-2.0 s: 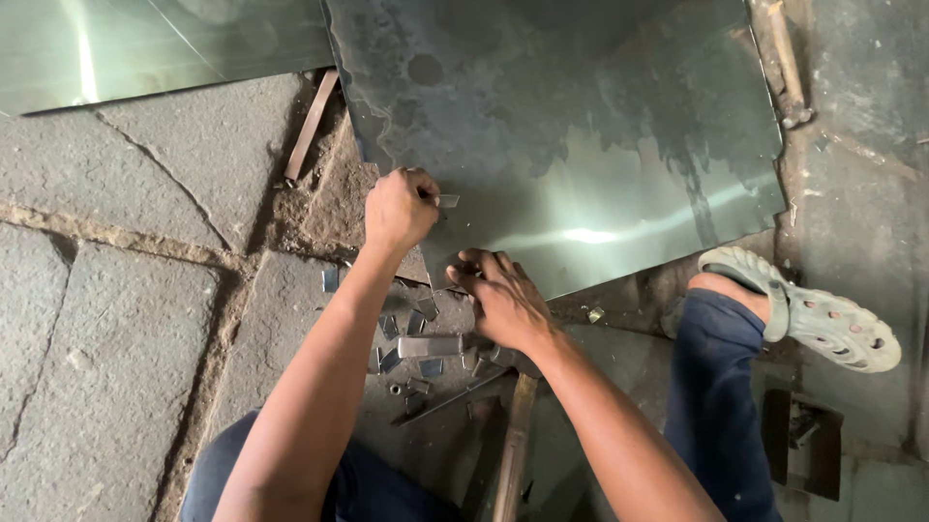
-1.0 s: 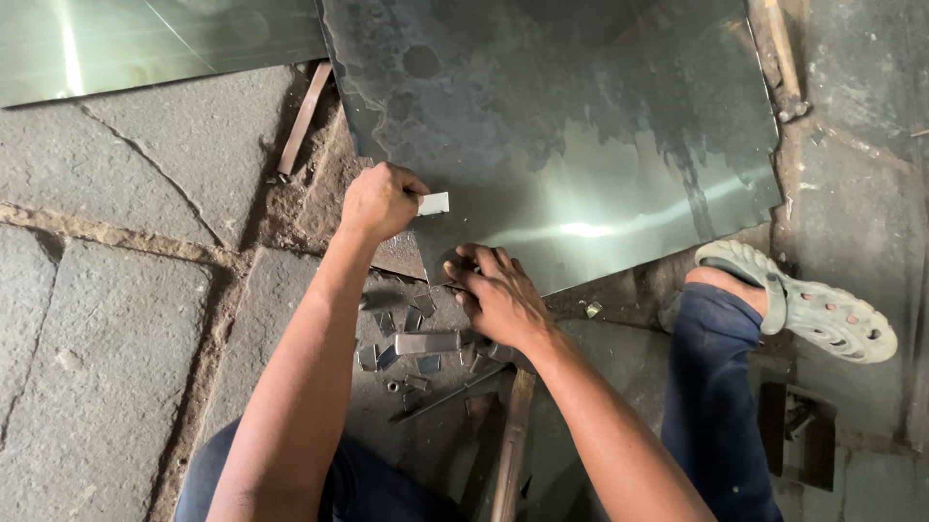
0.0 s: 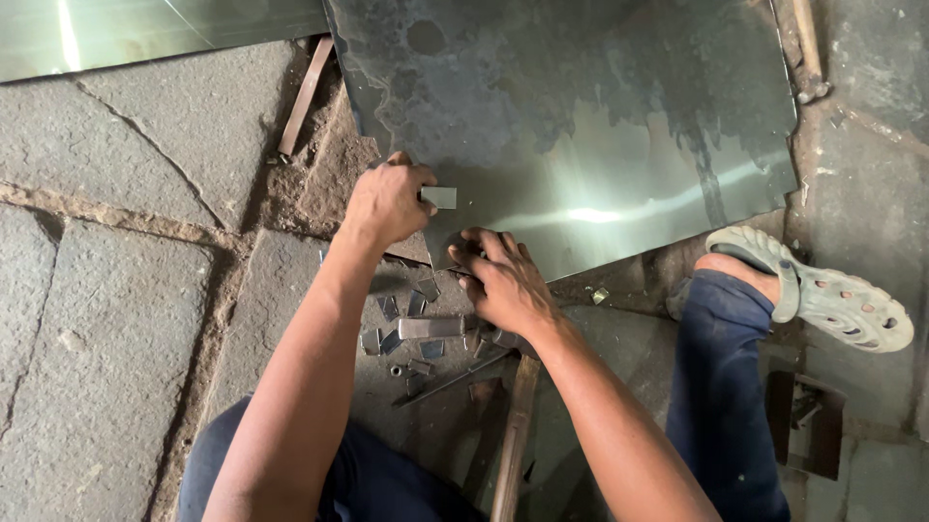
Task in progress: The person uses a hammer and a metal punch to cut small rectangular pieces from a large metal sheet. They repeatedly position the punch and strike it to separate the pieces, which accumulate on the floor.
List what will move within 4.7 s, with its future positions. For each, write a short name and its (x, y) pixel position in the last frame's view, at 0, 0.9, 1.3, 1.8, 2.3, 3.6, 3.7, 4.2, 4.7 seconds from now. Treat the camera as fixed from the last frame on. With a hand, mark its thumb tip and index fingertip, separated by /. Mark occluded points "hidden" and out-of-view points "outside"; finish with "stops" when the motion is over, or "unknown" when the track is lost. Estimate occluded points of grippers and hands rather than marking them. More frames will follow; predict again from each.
ball-peen hammer with wooden handle: (515, 431) (515, 431) (515, 431) (515, 431) (515, 431) (515, 431) (515, 431) (558, 428) (495, 292)
right hand: (465, 285)/(454, 253) (463, 287)/(454, 255) (484, 301)/(475, 278) (431, 337)/(429, 324) (478, 272)/(481, 262) (501, 251)/(514, 230) (541, 333)/(563, 316) (530, 455)/(541, 422) (478, 293)/(506, 272)

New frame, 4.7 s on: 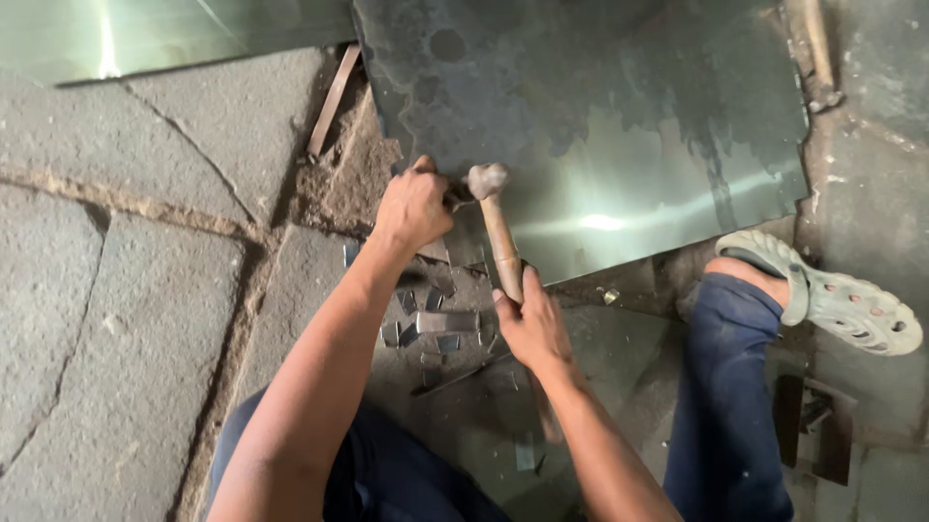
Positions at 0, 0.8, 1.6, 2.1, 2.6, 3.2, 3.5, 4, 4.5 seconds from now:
ball-peen hammer with wooden handle: (514, 290) (531, 316) (524, 307) (522, 301) (519, 297) (525, 295) (523, 293) stops
small hollow metal punch: (466, 194) (466, 194) (466, 194) (466, 194) (463, 200) (452, 192) (448, 194) stops
left hand: (447, 205)/(450, 195) (450, 207)/(450, 192) (447, 210)/(446, 192) (444, 208)/(443, 194) (454, 214)/(459, 193) (442, 202)/(448, 186) (433, 204)/(443, 172) (437, 209)/(440, 178) (458, 241)/(457, 195)
right hand: (496, 292)/(523, 273) (511, 320)/(535, 304) (506, 310)/(531, 295) (503, 303)/(527, 287) stops

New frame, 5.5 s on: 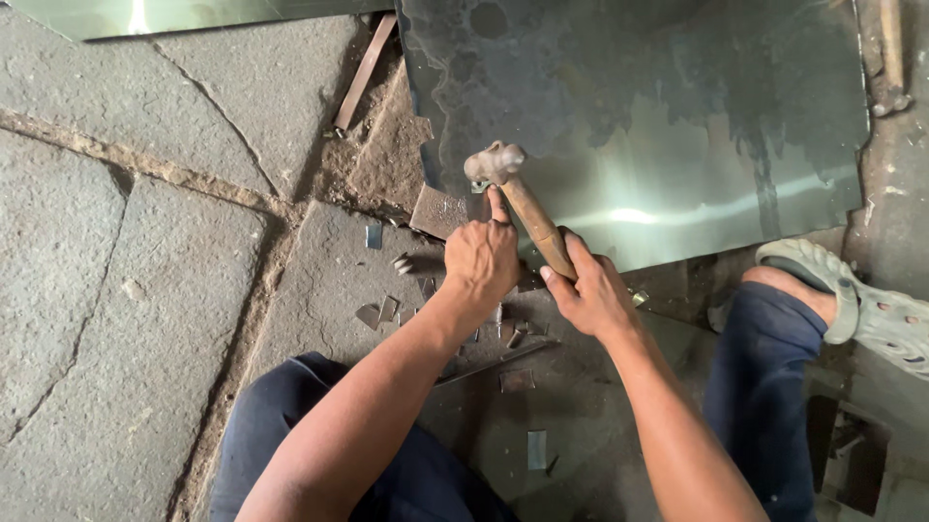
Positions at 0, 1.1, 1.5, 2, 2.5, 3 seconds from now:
ball-peen hammer with wooden handle: (569, 276) (564, 294) (561, 296) (560, 285) (560, 305) (552, 296)
left hand: (502, 254)/(483, 186) (495, 250)/(484, 195) (482, 195)/(485, 182) (476, 203)/(485, 183) (478, 193)/(485, 178) (482, 201)/(483, 187)
right hand: (545, 267)/(559, 230) (550, 300)/(576, 261) (541, 299)/(568, 272) (539, 286)/(565, 282) (536, 300)/(555, 292) (540, 288)/(561, 289)

